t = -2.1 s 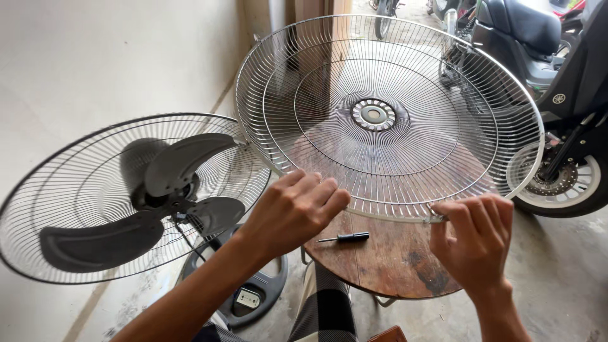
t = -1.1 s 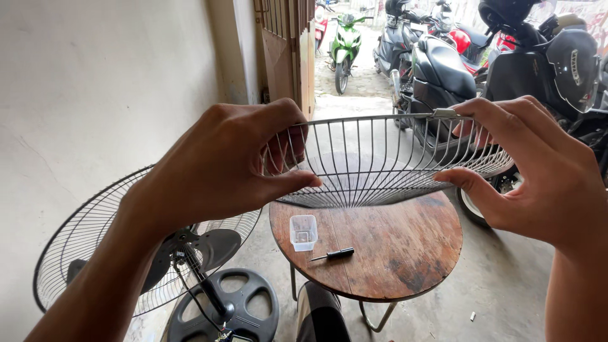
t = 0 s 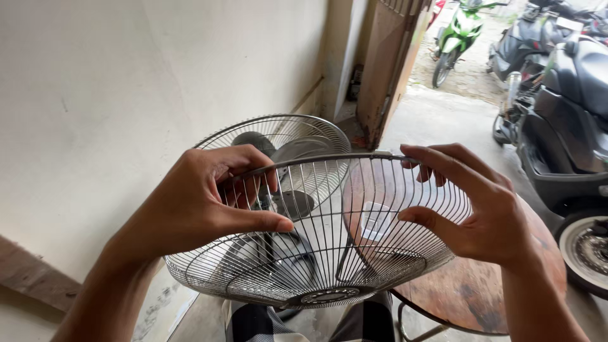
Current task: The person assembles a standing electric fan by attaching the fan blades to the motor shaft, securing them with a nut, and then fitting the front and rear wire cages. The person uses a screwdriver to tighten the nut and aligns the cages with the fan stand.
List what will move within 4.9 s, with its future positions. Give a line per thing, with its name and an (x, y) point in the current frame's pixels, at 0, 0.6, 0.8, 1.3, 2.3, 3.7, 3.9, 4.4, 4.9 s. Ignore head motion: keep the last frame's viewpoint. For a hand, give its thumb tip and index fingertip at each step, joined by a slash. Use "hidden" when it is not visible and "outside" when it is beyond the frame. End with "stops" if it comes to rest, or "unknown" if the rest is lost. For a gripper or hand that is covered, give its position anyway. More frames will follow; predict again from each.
round front wire fan cage: (321, 236) (254, 219) (244, 213) (241, 199) (252, 172) (258, 175) stops
left hand: (282, 230)/(273, 196) (221, 214)/(213, 192) (209, 210)/(200, 189) (207, 192)/(195, 183) (214, 147)/(218, 155) (208, 143)/(211, 140) (209, 140)/(210, 138) (214, 147)/(212, 145) (214, 147)/(209, 148)
right hand: (399, 220)/(409, 149) (318, 199)/(320, 146) (307, 198)/(308, 148) (294, 154)/(291, 137) (299, 121)/(298, 117) (296, 123)/(300, 121) (296, 124)/(300, 122) (297, 128)/(300, 125) (295, 139)/(300, 128)

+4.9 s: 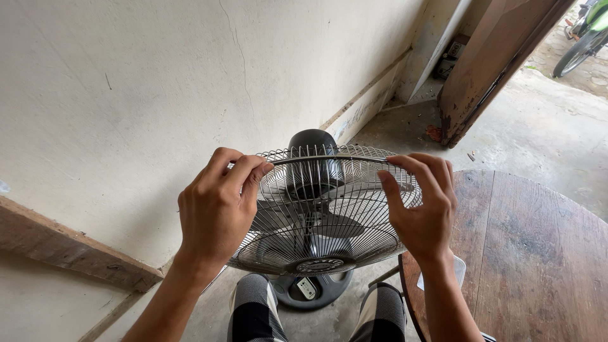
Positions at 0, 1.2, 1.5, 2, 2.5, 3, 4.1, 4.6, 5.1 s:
round front wire fan cage: (315, 219) (312, 221) (311, 222) (307, 214) (309, 210) (316, 206) (315, 204) (309, 206) (307, 205)
left hand: (267, 170)/(261, 168) (263, 173)/(261, 170) (259, 174)/(260, 170) (260, 169)/(257, 164) (264, 172)/(258, 168) (265, 172)/(257, 172) (310, 219)/(295, 183) (304, 215)/(289, 169) (303, 209)/(285, 163)
right hand: (380, 175)/(392, 160) (384, 213)/(399, 181) (383, 215)/(397, 182) (349, 221)/(380, 182) (328, 234)/(363, 184) (335, 228)/(366, 185) (334, 228)/(370, 182) (339, 227)/(378, 181) (346, 221)/(399, 170)

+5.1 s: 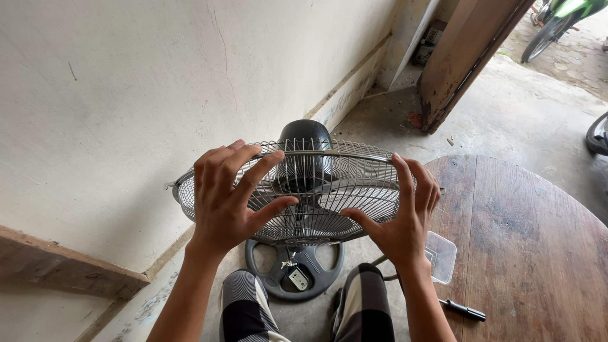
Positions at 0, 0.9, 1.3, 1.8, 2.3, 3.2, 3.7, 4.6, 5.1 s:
round front wire fan cage: (302, 199) (291, 200) (295, 199) (291, 208) (289, 207) (279, 199) (270, 197) stops
left hand: (298, 205)/(278, 157) (319, 188)/(316, 161) (302, 167)/(302, 159) (291, 156)/(292, 155) (300, 191)/(309, 175) (333, 208)/(331, 208) (371, 257)/(381, 243) (375, 252)/(380, 249) (377, 250)/(380, 245)
right hand: (342, 215)/(396, 160) (332, 229)/(386, 180) (329, 234)/(377, 188) (388, 213)/(387, 197) (384, 224)/(386, 212) (374, 270)/(388, 250) (380, 266)/(391, 252) (383, 265)/(393, 258) (383, 264)/(391, 257)

